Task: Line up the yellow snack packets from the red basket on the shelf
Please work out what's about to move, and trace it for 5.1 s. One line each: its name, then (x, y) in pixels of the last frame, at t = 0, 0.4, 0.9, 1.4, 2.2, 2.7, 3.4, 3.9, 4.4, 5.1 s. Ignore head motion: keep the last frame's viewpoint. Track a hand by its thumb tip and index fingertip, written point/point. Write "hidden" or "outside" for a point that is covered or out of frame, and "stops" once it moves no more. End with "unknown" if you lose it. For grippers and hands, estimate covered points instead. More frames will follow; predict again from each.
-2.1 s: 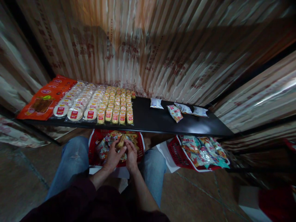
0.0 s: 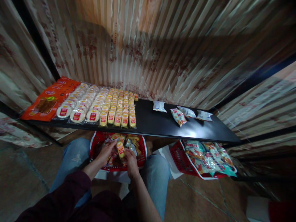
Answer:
yellow snack packet with red label: (121, 149) (123, 154) (127, 149) (132, 152) (136, 155) (139, 140) (146, 107) (144, 103) stops
left hand: (118, 141)/(118, 146) (121, 145)/(120, 150) (125, 140)/(125, 147) (130, 146)/(130, 150) (140, 149)/(134, 150) (139, 141)/(138, 134) (146, 107)/(140, 105) (147, 104)/(144, 103) (146, 103)/(143, 102) (142, 104)/(143, 102)
right hand: (125, 151)/(124, 151) (125, 152)/(124, 153) (129, 149)/(127, 150) (135, 149)/(132, 150) (141, 153)/(138, 149) (144, 139)/(140, 139) (153, 105)/(148, 106) (152, 102)/(147, 102) stops

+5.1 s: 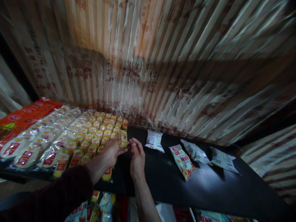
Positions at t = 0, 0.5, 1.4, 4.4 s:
yellow snack packet with red label: (123, 138) (123, 135) (124, 131) hidden
left hand: (123, 141)/(124, 139) (120, 137)/(123, 134) (125, 134)/(128, 133) unknown
right hand: (134, 142)/(133, 140) (133, 140)/(132, 137) (131, 138)/(128, 136) unknown

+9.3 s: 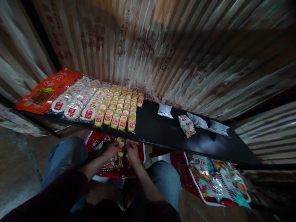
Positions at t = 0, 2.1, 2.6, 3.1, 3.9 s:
yellow snack packet with red label: (121, 148) (119, 149) (125, 148) (130, 151) (141, 139)
left hand: (121, 145)/(122, 146) (117, 150)/(118, 150) (124, 149)/(125, 150) (126, 153)/(126, 152) (134, 146)/(138, 139)
right hand: (127, 145)/(126, 141) (124, 153)/(121, 151) (125, 153)/(124, 148) (129, 156)/(129, 147) (142, 142)/(143, 135)

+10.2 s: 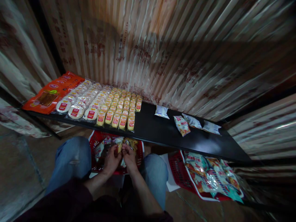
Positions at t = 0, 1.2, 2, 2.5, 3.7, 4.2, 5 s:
yellow snack packet with red label: (119, 148) (119, 149) (118, 152) (117, 150) (119, 148) (120, 147) (126, 150)
left hand: (119, 153)/(118, 145) (119, 153)/(117, 145) (116, 152)/(117, 147) (116, 154)/(117, 149) (116, 150)/(117, 147) (116, 152)/(117, 146) (121, 153)/(123, 148)

